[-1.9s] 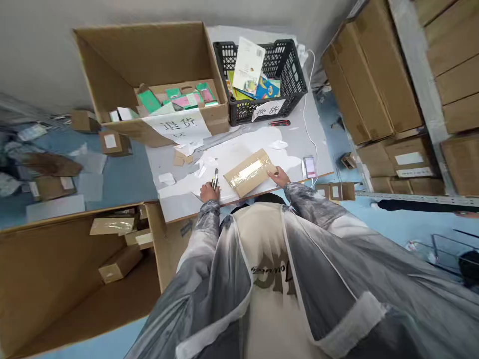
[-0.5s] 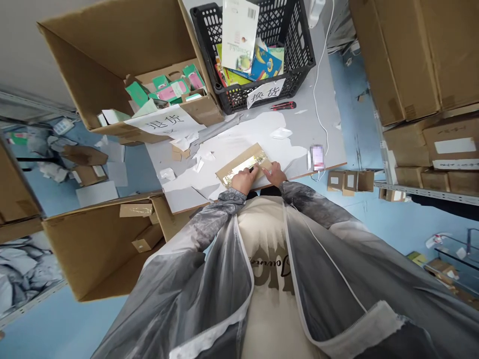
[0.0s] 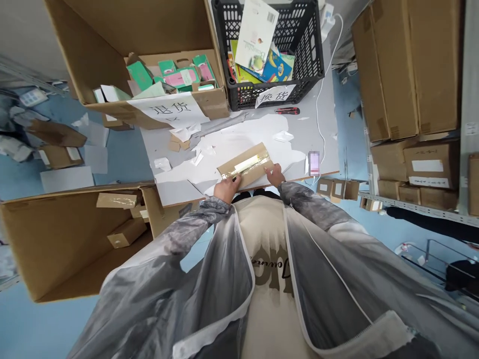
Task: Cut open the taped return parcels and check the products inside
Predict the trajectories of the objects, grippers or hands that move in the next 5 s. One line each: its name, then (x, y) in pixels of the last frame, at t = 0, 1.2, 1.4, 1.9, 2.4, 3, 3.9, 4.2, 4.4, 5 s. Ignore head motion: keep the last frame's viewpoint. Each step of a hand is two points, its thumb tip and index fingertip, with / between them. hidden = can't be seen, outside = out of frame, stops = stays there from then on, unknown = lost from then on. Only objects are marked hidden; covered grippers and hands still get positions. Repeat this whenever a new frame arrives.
small taped cardboard parcel: (245, 167) (226, 177) (228, 177) (234, 184) (235, 184) (236, 178) (231, 168) (234, 167) (236, 167) (243, 168)
yellow and black utility knife: (234, 179) (199, 194) (194, 192) (205, 190) (205, 196) (206, 191) (200, 192) (202, 191) (208, 186) (214, 182)
left hand: (232, 185)/(237, 176) (196, 198)/(196, 190) (190, 196)/(192, 187) (200, 195)/(203, 186) (201, 200)/(204, 191) (204, 195)/(205, 186) (197, 197)/(199, 189) (199, 194)/(199, 186) (206, 190)/(207, 182) (212, 184)/(212, 178)
right hand: (264, 166)/(270, 168) (233, 178)/(228, 165) (234, 179)/(230, 166) (237, 186)/(235, 174) (239, 177)/(236, 169) (231, 184)/(237, 184) (231, 183)/(232, 171) unknown

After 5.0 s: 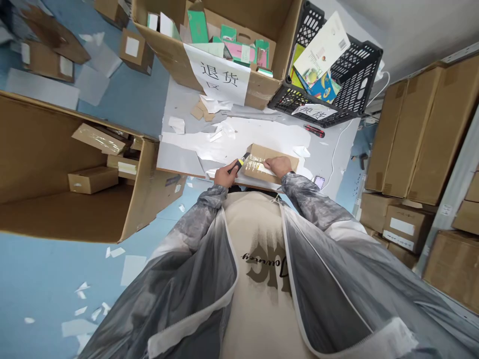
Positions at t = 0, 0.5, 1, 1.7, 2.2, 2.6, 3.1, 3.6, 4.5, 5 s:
small taped cardboard parcel: (270, 164) (275, 165) (277, 164) (285, 166) (288, 169) (287, 170) (284, 172) (280, 171) (272, 180) (274, 179)
yellow and black utility knife: (238, 165) (247, 161) (255, 164) (254, 175) (254, 173) (251, 176) (249, 177) (246, 182) (237, 181) (238, 188)
left hand: (237, 166)/(236, 160) (246, 165)/(244, 159) (255, 165)/(251, 160) (253, 179)/(254, 171) (253, 176)/(254, 168) (252, 179)/(250, 172) (248, 179)/(251, 172) (249, 179)/(248, 176) (235, 185)/(239, 176) (235, 191)/(239, 183)
right hand: (264, 163)/(269, 166) (267, 163)/(261, 142) (275, 164)/(273, 150) (285, 148)/(287, 150) (273, 185)/(270, 169) (277, 184)/(271, 170) (272, 187)/(267, 171) (266, 184)/(263, 178) (259, 192)/(259, 178) (263, 194)/(265, 181)

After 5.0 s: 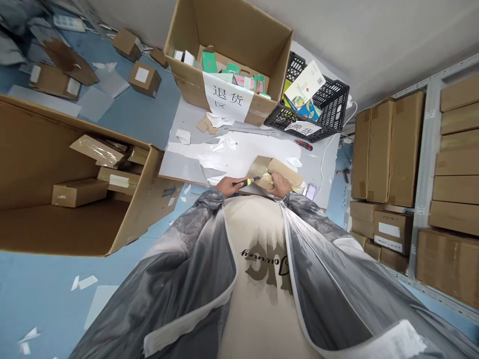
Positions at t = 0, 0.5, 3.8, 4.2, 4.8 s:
small taped cardboard parcel: (276, 177) (279, 174) (305, 150) (308, 163) (309, 163)
yellow and black utility knife: (245, 182) (249, 176) (284, 141) (291, 155) (319, 165)
left hand: (244, 184)/(246, 180) (246, 178)/(249, 172) (289, 143)/(282, 147) (298, 158)/(288, 160) (321, 168)/(317, 162)
right hand: (267, 190)/(268, 178) (271, 188)/(270, 179) (318, 158)/(318, 155) (321, 167)/(316, 167) (321, 169)/(316, 168)

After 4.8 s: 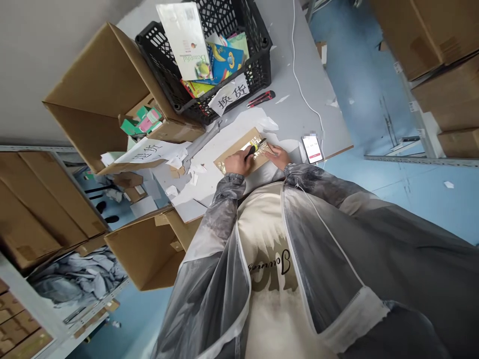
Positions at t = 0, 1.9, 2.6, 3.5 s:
small taped cardboard parcel: (243, 155) (210, 197) (207, 191) (207, 196)
yellow and black utility knife: (251, 152) (198, 208) (191, 213) (193, 208)
left hand: (252, 156)/(249, 147) (196, 212)/(200, 204) (189, 217)/(194, 211) (190, 212)/(195, 205)
right hand: (262, 150)/(263, 144) (195, 194)/(202, 184) (203, 193)/(193, 183) (200, 197)/(195, 182)

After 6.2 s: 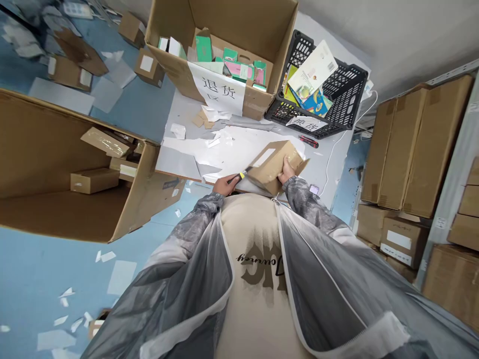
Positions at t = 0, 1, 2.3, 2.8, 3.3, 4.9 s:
small taped cardboard parcel: hidden (265, 154) (264, 176) hidden hidden (258, 144)
yellow and black utility knife: (239, 177) (231, 172) (221, 161) (230, 167) stops
left hand: (238, 174)/(238, 173) (221, 171)/(224, 171) (234, 169)/(223, 161) unknown

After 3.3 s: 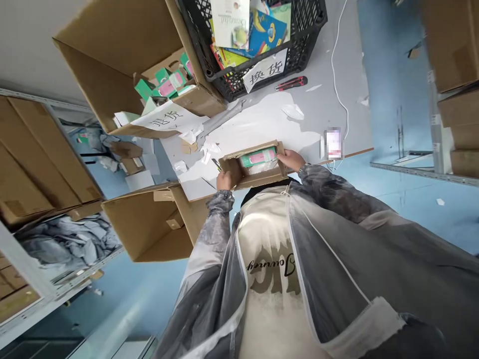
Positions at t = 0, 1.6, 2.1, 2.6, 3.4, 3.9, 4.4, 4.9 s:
small taped cardboard parcel: hidden (233, 135) (233, 133) (229, 126) (224, 128) stops
green and pink product box: (259, 159) hidden (239, 128) (170, 132) (257, 164) (259, 169) (236, 168) (227, 168)

